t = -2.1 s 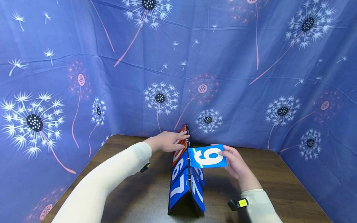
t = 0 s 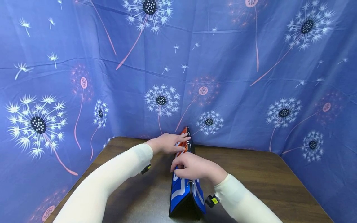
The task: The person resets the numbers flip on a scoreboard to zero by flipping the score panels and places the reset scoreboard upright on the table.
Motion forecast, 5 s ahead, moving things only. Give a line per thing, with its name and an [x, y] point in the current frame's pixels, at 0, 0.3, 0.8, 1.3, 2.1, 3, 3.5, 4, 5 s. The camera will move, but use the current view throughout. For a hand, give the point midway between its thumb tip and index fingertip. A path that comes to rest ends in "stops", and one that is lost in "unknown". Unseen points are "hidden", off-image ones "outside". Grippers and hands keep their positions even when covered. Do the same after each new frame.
blue score card numbered 5 and 4: [196, 172] [196, 172] [196, 172] [196, 173] [199, 172] [207, 165] [208, 156] [203, 152] [173, 176]
right hand: [177, 173] [193, 156] [198, 167] [199, 170] [203, 170] [215, 159] [221, 151] [208, 148] [178, 175]

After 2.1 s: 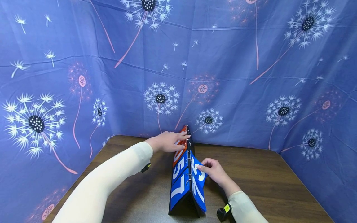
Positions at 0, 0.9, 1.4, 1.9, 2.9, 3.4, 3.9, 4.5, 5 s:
blue score card numbered 5 and 4: [199, 170] [207, 164] [207, 155] [203, 151] [172, 175] [176, 173] [180, 168] stops
right hand: [202, 168] [215, 157] [221, 150] [208, 147] [178, 173] [178, 175] [193, 156] [198, 165] [201, 170]

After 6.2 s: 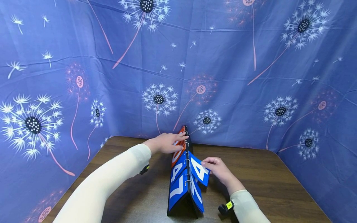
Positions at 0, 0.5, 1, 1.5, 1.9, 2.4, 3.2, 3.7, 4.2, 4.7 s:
blue score card numbered 4 and 3: [199, 169] [206, 162] [207, 155] [201, 149] [184, 149] [164, 166] [173, 174] [177, 168] stops
right hand: [205, 165] [214, 155] [217, 151] [208, 143] [184, 149] [173, 168] [174, 171] [181, 159] [199, 160] [197, 168]

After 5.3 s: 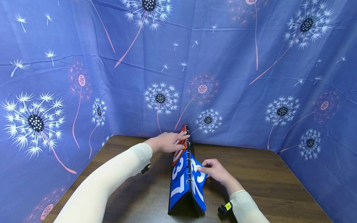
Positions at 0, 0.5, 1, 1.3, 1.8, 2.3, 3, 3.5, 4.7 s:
blue score card numbered 3 and 2: [199, 170] [204, 165] [206, 153] [204, 149] [191, 144] [169, 165] [175, 173] [180, 165] [180, 165]
right hand: [202, 170] [212, 162] [217, 150] [215, 146] [195, 149] [181, 165] [179, 174] [186, 159] [197, 168]

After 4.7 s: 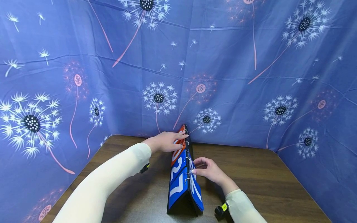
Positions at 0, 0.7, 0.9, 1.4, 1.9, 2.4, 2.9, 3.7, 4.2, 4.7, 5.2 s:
blue score card numbered 2 and 1: [192, 168] [195, 169] [195, 170] [198, 168] [203, 162] [205, 149] [202, 145] [171, 156] [168, 171] [175, 172] [178, 166]
right hand: [196, 168] [198, 170] [200, 171] [204, 170] [212, 159] [218, 149] [209, 146] [180, 158] [176, 169] [177, 172] [178, 164]

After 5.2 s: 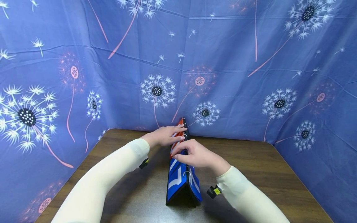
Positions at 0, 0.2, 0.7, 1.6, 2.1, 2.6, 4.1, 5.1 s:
blue score card numbered 1 and 0: [191, 162] [191, 162] [191, 162] [191, 162] [195, 163] [198, 161] [188, 148] [168, 169]
right hand: [177, 158] [188, 149] [194, 156] [195, 161] [200, 165] [206, 159] [191, 142] [175, 163]

